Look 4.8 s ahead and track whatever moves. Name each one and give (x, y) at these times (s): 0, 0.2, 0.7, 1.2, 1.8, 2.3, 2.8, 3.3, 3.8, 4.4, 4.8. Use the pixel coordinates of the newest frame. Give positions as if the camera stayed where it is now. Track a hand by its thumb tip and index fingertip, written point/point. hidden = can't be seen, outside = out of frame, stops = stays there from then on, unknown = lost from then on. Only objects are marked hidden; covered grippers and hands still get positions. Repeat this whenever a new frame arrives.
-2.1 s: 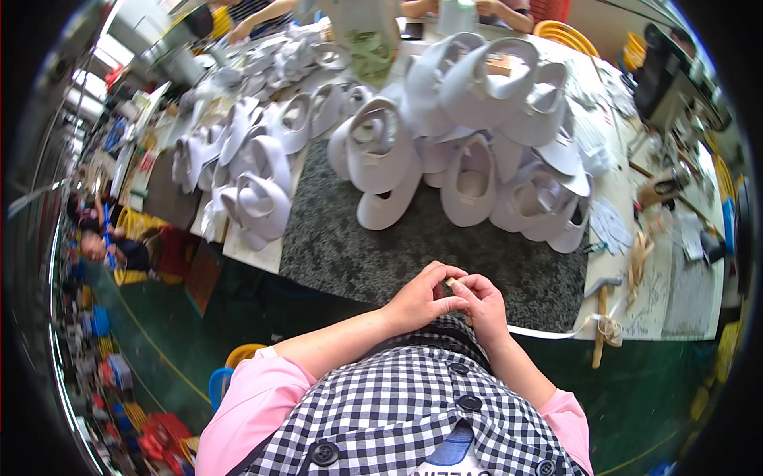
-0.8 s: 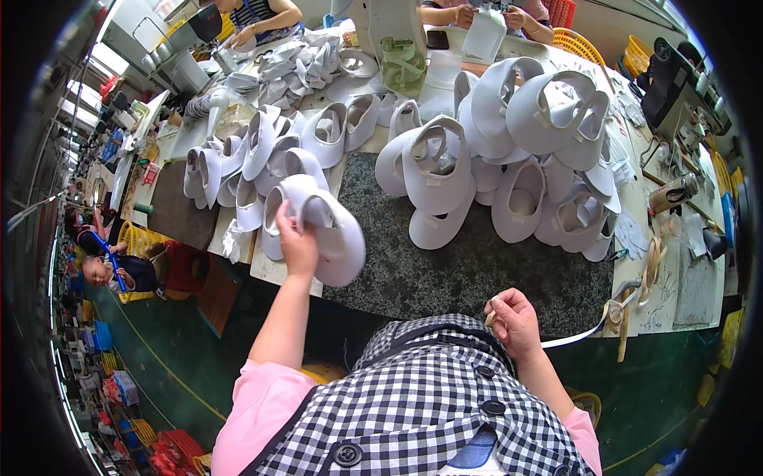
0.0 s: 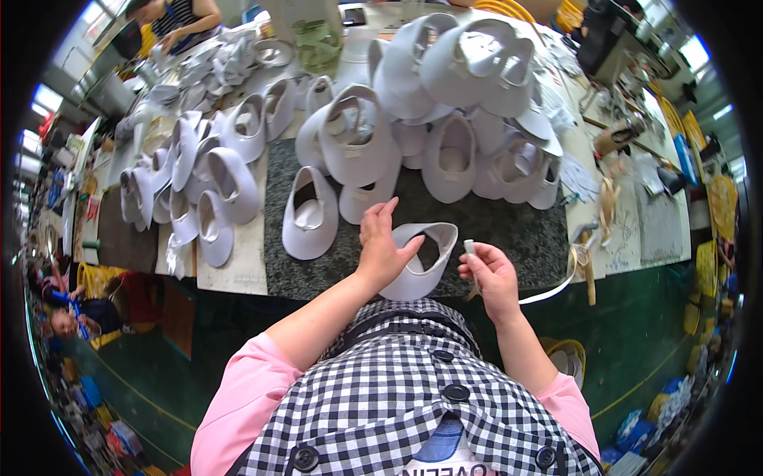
white tape strip with tan backing: (542, 295) (548, 303) (552, 310) (560, 303) (559, 303) (544, 294) (544, 294) (546, 293) (547, 292) (557, 295) (550, 298)
white fabric shoe upper: (418, 258) (425, 245) (431, 252) (437, 242) (451, 237) (454, 234) (454, 234) (454, 233) (456, 238) (462, 225) (418, 194)
left hand: (417, 236)/(393, 202) (457, 265)/(459, 247) (412, 275)/(423, 247) (440, 279)/(437, 268) (431, 292)/(445, 268) (439, 291)/(449, 267) (442, 290)/(449, 266) (447, 281)/(456, 253) (460, 266)/(459, 257) (461, 264)/(461, 258) (465, 265)/(469, 241)
right hand: (471, 254)/(468, 246) (468, 262)/(464, 257) (472, 273)/(470, 275) (492, 265)/(489, 261) (485, 269)/(482, 268) (463, 259)/(465, 258) (464, 259)/(468, 258) (470, 261)/(476, 258) (471, 267)/(475, 262) (498, 256)/(504, 257) (475, 264)/(475, 265)

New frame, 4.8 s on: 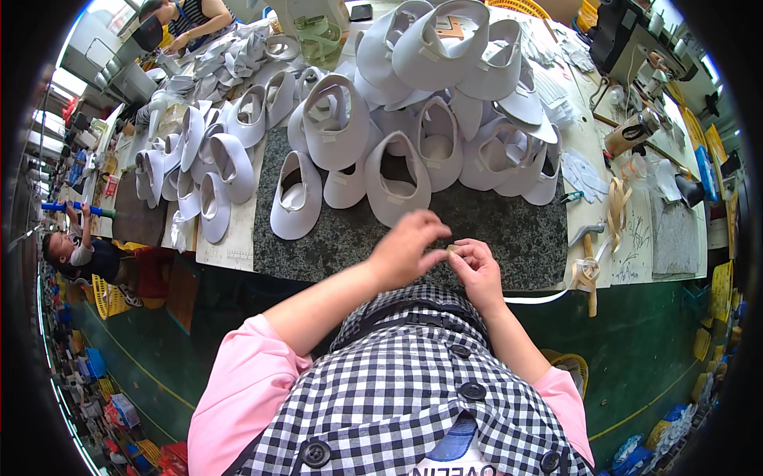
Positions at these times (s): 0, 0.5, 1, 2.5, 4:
white fabric shoe upper: (296, 195) (296, 195) (292, 191) (457, 230) (454, 237)
left hand: (440, 256)/(444, 230) (430, 270)/(430, 269) (307, 226)/(297, 205) (428, 278)/(446, 263) (451, 271)/(453, 260)
right hand: (452, 256)/(453, 257) (439, 259)/(440, 262) (457, 250)/(461, 256) (458, 258)/(462, 260) (462, 273)/(465, 270)

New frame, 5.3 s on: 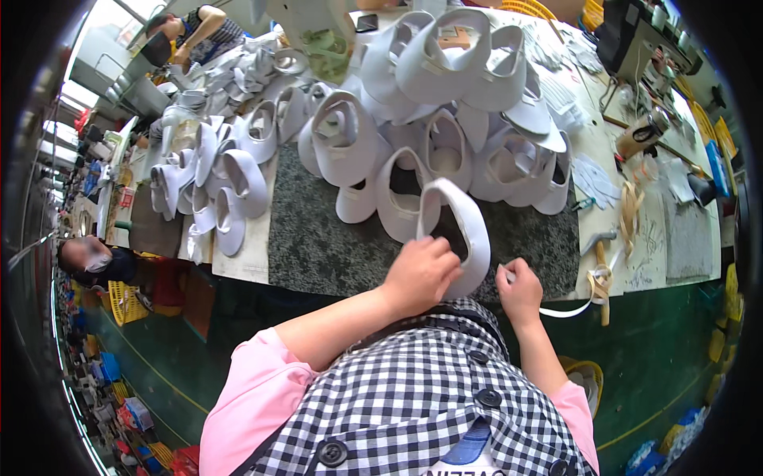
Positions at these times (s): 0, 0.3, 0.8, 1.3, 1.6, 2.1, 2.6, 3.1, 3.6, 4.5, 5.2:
white tape strip with tan backing: (564, 314) (559, 313) (551, 307) (533, 298) (520, 286) (508, 283) (499, 274) (482, 260) (485, 270) (520, 305) (568, 315)
white fabric shoe upper: (454, 236) (338, 104) (338, 112) stops
white fabric shoe upper: (259, 131) (259, 131) (259, 131) (259, 131) (259, 131) (259, 131) (259, 129) (217, 73) (270, 205) (254, 184) (426, 243)
white fabric shoe upper: hidden hidden hidden hidden hidden hidden hidden (238, 107) (271, 250) (276, 223) (276, 223)
white fabric shoe upper: hidden hidden hidden hidden hidden hidden hidden (249, 118) (258, 141) (277, 185) (277, 185)
white fabric shoe upper: (291, 113) (291, 113) (291, 113) (291, 113) (291, 113) (291, 113) (291, 113) (264, 97) (279, 148) stops
left hand: (451, 271)/(449, 264) (340, 125)/(347, 116) (440, 214)/(449, 188) (445, 277)/(443, 263) (415, 281)/(414, 281) (296, 190)/(294, 188) (281, 138)/(285, 124) (238, 84)/(231, 79) (298, 201)/(288, 180) (266, 186)/(252, 186) (443, 280)/(437, 269)
right hand: (501, 268)/(508, 272) (490, 274)/(496, 278) (477, 271)/(482, 272) (452, 265)/(448, 266) (437, 259)/(431, 270) (430, 253)/(427, 262) (427, 257)/(424, 265) (404, 239)/(405, 249) (402, 252)/(404, 260) (434, 267)/(432, 263) (506, 261)/(507, 257)

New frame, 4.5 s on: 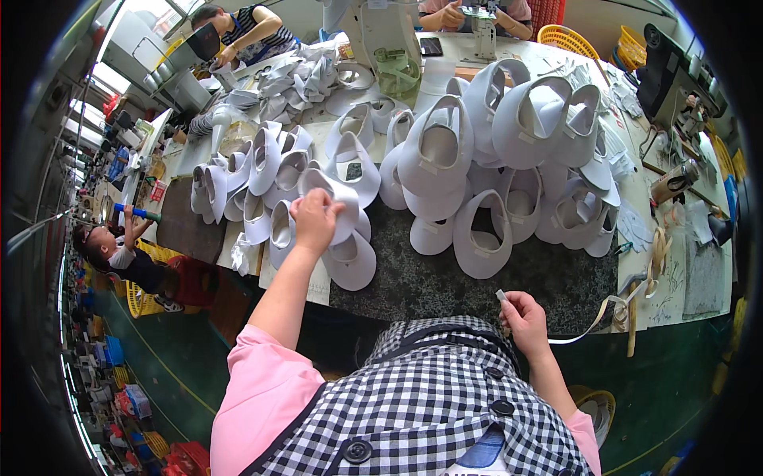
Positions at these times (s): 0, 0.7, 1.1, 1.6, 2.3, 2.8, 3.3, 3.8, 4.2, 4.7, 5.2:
white tape strip with tan backing: (575, 338) (610, 347) (618, 354) (587, 341) (583, 342) (592, 340) (593, 342) (591, 345) (605, 341) (599, 347) (601, 340)
white fabric shoe upper: (330, 202) (506, 280) (527, 282) (526, 280) (524, 281) (525, 280) (526, 284) (526, 288) (523, 287) (523, 157) (486, 93)
left hand: (340, 205)/(326, 203) (513, 314)/(510, 304) (502, 328)/(517, 314) (497, 328)/(517, 311) (497, 326)/(515, 310) (503, 320)/(523, 302) (520, 314)/(523, 301) (522, 315)/(522, 310) (525, 314)/(522, 309) (524, 198)/(531, 194) (530, 193)/(543, 175)
right hand: (505, 301)/(502, 298) (565, 299)/(564, 295) (571, 314)/(571, 315) (526, 311)/(529, 310) (523, 303)/(525, 303) (535, 309)/(541, 311) (535, 318)/(540, 314) (530, 317)/(535, 316) (560, 306)/(563, 309) (549, 315)/(552, 317) (546, 313)/(548, 312)

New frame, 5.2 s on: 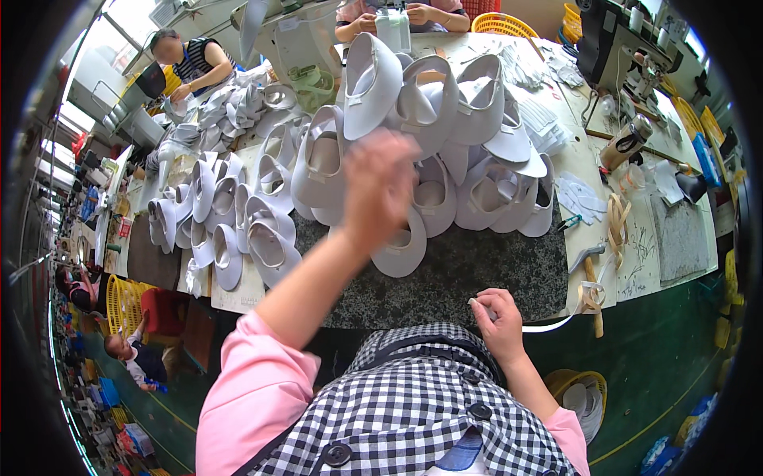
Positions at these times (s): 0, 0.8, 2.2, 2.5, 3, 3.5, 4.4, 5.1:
white tape strip with tan backing: (546, 327) (527, 306) (531, 314) (529, 314) (541, 312) (534, 319) (557, 324) (539, 316)
white fabric shoe upper: (273, 252) (273, 252) (439, 266) (440, 266) (439, 266) (439, 270) (452, 272) (464, 233)
left hand: (414, 180)/(421, 158) (371, 301)/(367, 290) (429, 322)/(439, 302) (430, 321)/(440, 300) (439, 316)/(447, 288) (445, 305)/(447, 290) (448, 313)/(446, 302) (454, 306)/(455, 288)
right hand: (474, 304)/(477, 303) (464, 292)/(460, 302) (451, 293)/(455, 290) (447, 287)/(453, 287) (463, 290)/(474, 289) (455, 301)/(462, 296) (505, 287)/(511, 290) (464, 295)/(464, 296)

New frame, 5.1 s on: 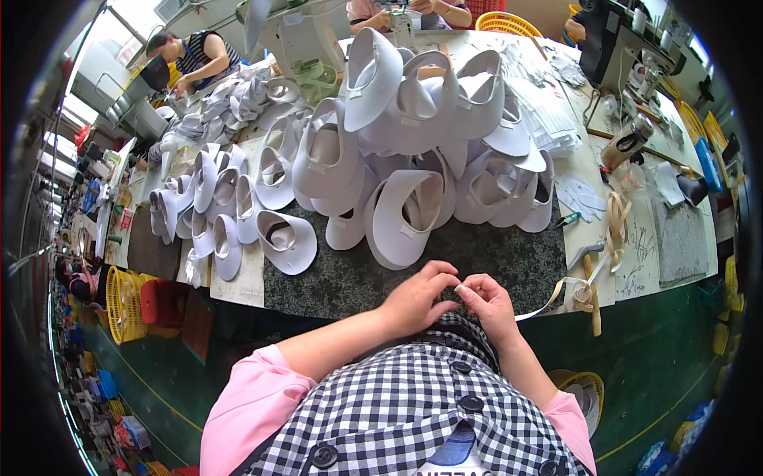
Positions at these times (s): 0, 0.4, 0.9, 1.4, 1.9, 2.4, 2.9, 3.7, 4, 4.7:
white tape strip with tan backing: (536, 312) (533, 302) (533, 312) (549, 314) (539, 323) (512, 312) (509, 309) (515, 303) (514, 310) (530, 317)
white fabric shoe upper: (287, 242) (287, 242) (287, 240) (403, 282) (407, 283) (407, 281) (406, 280) (406, 279) (407, 277) (399, 269)
left hand: (451, 299)/(452, 280) (426, 307)/(420, 303) (305, 246)/(295, 241) (418, 311)/(414, 299) (402, 326)/(408, 308) (398, 330)/(405, 319) (401, 329)/(406, 318) (408, 318)/(418, 299) (412, 310)/(416, 292) (403, 302)/(404, 294)
right hand: (462, 289)/(461, 289) (467, 300)/(469, 302) (469, 296)/(471, 301) (500, 284)/(499, 286) (461, 310)/(456, 304) (420, 306)/(426, 305) (419, 304)/(425, 302) (431, 304)/(438, 299) (427, 307)/(432, 301) (460, 304)/(467, 304)

